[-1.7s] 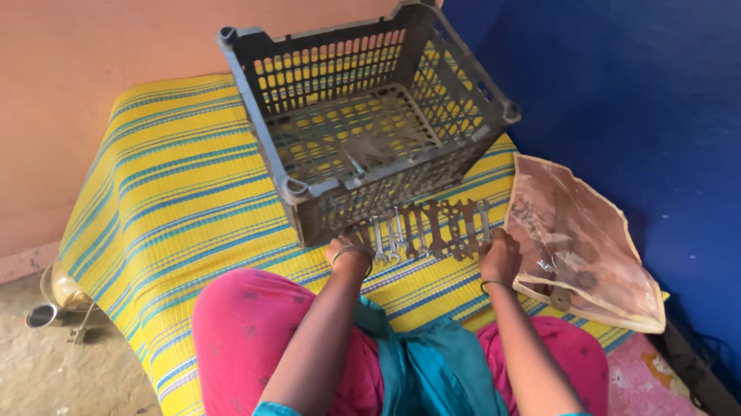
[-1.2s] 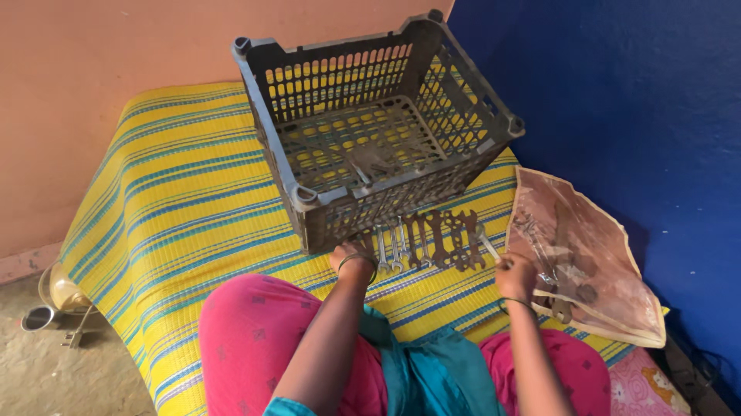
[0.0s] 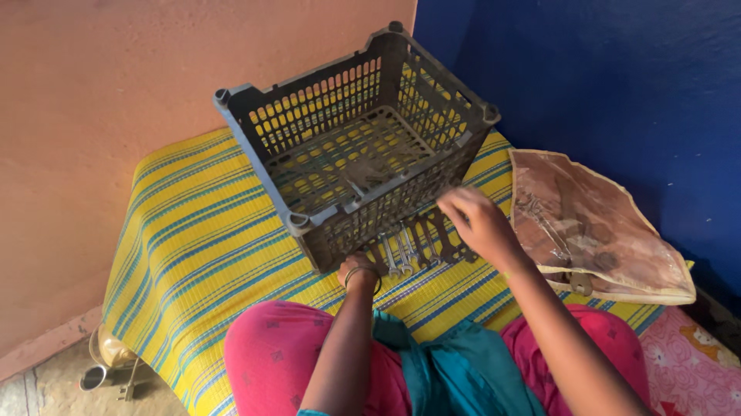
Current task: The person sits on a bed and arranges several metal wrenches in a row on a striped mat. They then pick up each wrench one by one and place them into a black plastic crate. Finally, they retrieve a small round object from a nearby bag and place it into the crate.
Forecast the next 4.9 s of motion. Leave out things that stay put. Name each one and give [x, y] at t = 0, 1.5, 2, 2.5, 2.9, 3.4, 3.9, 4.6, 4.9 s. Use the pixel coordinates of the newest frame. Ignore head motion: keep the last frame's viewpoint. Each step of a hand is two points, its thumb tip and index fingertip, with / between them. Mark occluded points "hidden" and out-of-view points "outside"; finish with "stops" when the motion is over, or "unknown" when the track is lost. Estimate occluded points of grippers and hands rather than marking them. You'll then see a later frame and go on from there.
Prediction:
small dark wrench: [364, 253] [304, 200] hidden hidden hidden hidden hidden hidden hidden
short rusty wrench: [377, 258] [377, 258] [377, 258] [377, 258] [371, 250] [364, 150] [313, 189] [326, 199] [326, 199]
small silver wrench: [390, 257] [390, 257] [390, 257] [390, 257] [390, 257] [390, 257] [390, 257] [390, 257] [381, 244]
left hand: [370, 257]/[362, 257] [304, 200]/[296, 196] [389, 208]/[391, 207] [378, 256]/[356, 249] [386, 264]/[376, 271] [350, 156]/[345, 176] [316, 181]/[299, 178] [392, 257]/[374, 255] [393, 264]/[371, 253]
right hand: [444, 207]/[445, 203] [472, 273]/[473, 272] stops

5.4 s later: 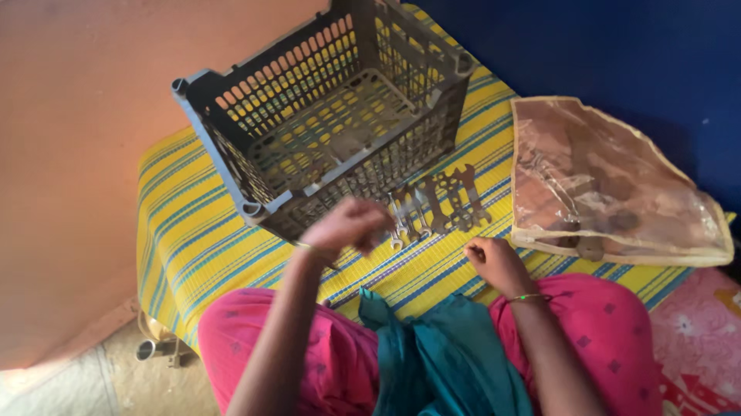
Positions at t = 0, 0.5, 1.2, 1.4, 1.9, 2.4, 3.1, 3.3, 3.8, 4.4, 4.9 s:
small silver wrench: [382, 226] [335, 158] hidden hidden hidden hidden hidden hidden hidden hidden hidden
long rusty open-end wrench: [474, 195] [474, 195] [474, 195] [474, 195] [474, 195] [477, 207] [486, 210] [482, 166] hidden hidden hidden
left hand: [382, 218]/[389, 230] [326, 147]/[323, 154] [325, 108]/[322, 110] [368, 187]/[371, 186] [399, 254]/[382, 252] [399, 252]/[386, 249] [400, 253]/[390, 250] [402, 252]/[393, 250] [405, 250]/[394, 248] [407, 247]/[392, 247] [409, 258]/[391, 253]
right hand: [466, 252]/[467, 249] [469, 254]/[469, 253] [466, 255]/[468, 255] [466, 255]/[469, 254] [481, 226]/[488, 217] [471, 238]/[486, 223] [504, 231]/[505, 222] [510, 207]/[510, 191] [402, 120]/[399, 117] [405, 112]/[410, 111] [454, 242]/[463, 213]

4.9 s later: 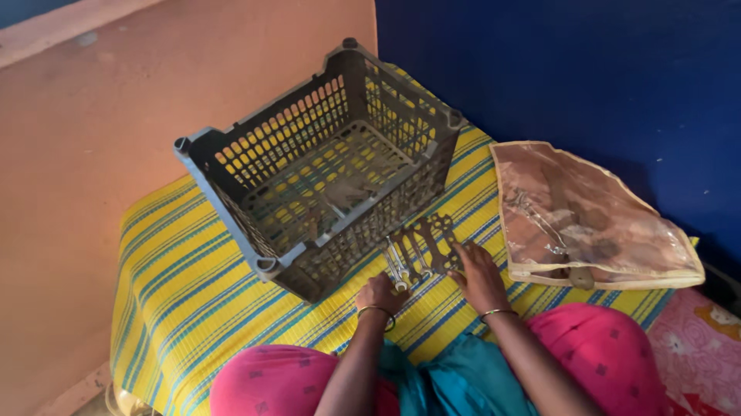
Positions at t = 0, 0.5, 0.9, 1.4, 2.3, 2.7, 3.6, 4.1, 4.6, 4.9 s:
flat multi-hole spanner: [448, 236] [453, 233] [464, 242] [387, 143] hidden hidden hidden hidden hidden hidden
wide dark flat wrench: [433, 247] [433, 247] [433, 247] [433, 247] [433, 247] [433, 247] [435, 244] [434, 242] [447, 188] [401, 143]
right hand: [453, 273]/[460, 245] [465, 269]/[455, 249] [477, 256]/[475, 246] [384, 133]/[385, 130] [389, 137]/[384, 136] [465, 201]/[464, 205] [439, 255]/[447, 252] [441, 257]/[451, 252] [465, 202]/[462, 197] [400, 144]/[393, 138]

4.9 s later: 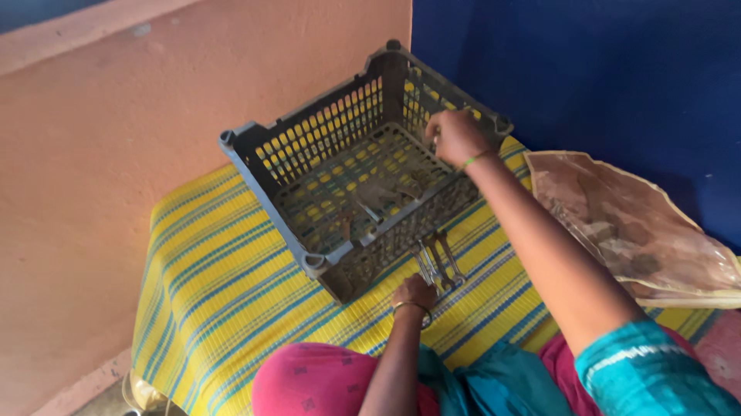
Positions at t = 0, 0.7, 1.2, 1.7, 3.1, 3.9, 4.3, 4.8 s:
bunch of metal wrenches: [439, 263] [439, 263] [439, 263] [426, 252] [413, 261] [454, 283] [504, 300] [513, 284]
left hand: [435, 286]/[422, 284] [435, 284]/[421, 283] [420, 275]/[415, 278] [416, 267]/[421, 280] [400, 257]/[398, 268] [399, 253]/[404, 261] [426, 248]/[428, 252] [473, 198]/[451, 176]
right hand: [435, 141]/[428, 135] [431, 130]/[426, 128] [446, 252]/[460, 237] [415, 264]/[435, 257] [419, 264]/[425, 263] [440, 279]/[441, 283] [484, 312]/[498, 318] [488, 288]/[498, 295]

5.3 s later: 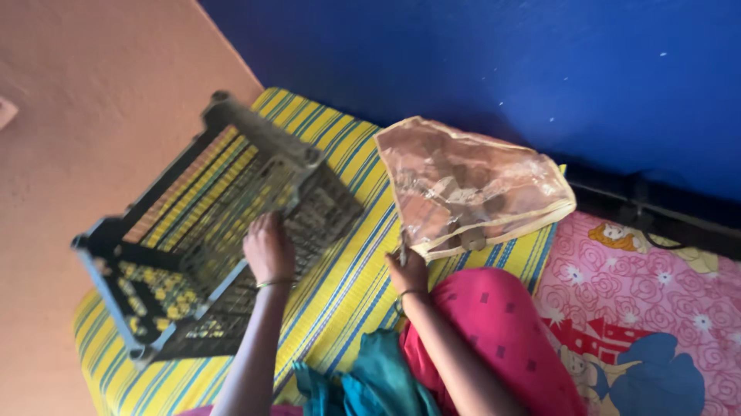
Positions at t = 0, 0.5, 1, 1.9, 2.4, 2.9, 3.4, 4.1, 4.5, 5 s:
black plastic crate: [220, 231] [258, 238] [248, 240] stops
bunch of metal wrenches: [403, 252] [407, 261] [394, 298] [319, 269] [260, 242] [281, 215] [284, 201] [276, 204] [284, 231] [284, 231]
left hand: [282, 224]/[281, 220] [314, 256]/[306, 237] [360, 303]/[369, 302] [377, 275]/[394, 278] [396, 271]/[400, 267] [399, 269]/[405, 270] [393, 269]/[401, 271] [395, 268]/[402, 269] [400, 270]/[400, 266] [388, 275]/[394, 274]
right hand: [387, 256]/[393, 258] [410, 235]/[410, 244] [386, 292]/[382, 291] [340, 279]/[338, 265] [272, 233]/[265, 232] [295, 212]/[291, 204] [301, 202]/[302, 190] [294, 196]/[294, 190] [217, 160]/[226, 161] [350, 259]/[356, 258]

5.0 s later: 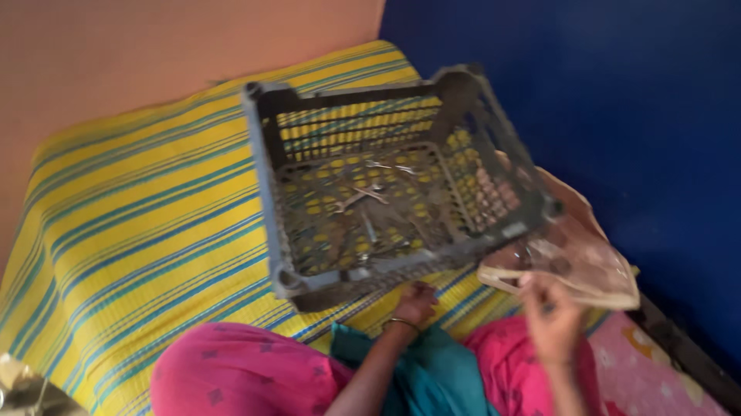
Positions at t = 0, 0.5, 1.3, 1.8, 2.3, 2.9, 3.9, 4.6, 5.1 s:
clear pink zip bag: [567, 248] [567, 248] [567, 248] [567, 248] [567, 248] [567, 248] [567, 248] [565, 242] [557, 234]
small round metal disc: [549, 299] [549, 299] [549, 299] [549, 299] [549, 299] [549, 299] [527, 296] [525, 284] [499, 278]
left hand: [435, 286]/[437, 287] [416, 311]/[410, 308] [422, 329]/[418, 315] [436, 329]/[430, 325] [440, 322]/[435, 322] [415, 324]/[412, 319] [429, 320]/[420, 325] stops
right hand: [521, 279]/[522, 280] [473, 331]/[475, 328] [469, 343]/[472, 342] [467, 355]/[468, 353] [470, 356]/[465, 345] [448, 333]/[447, 332] [537, 304]/[530, 301] [517, 286]/[519, 278] [490, 280]/[493, 279]

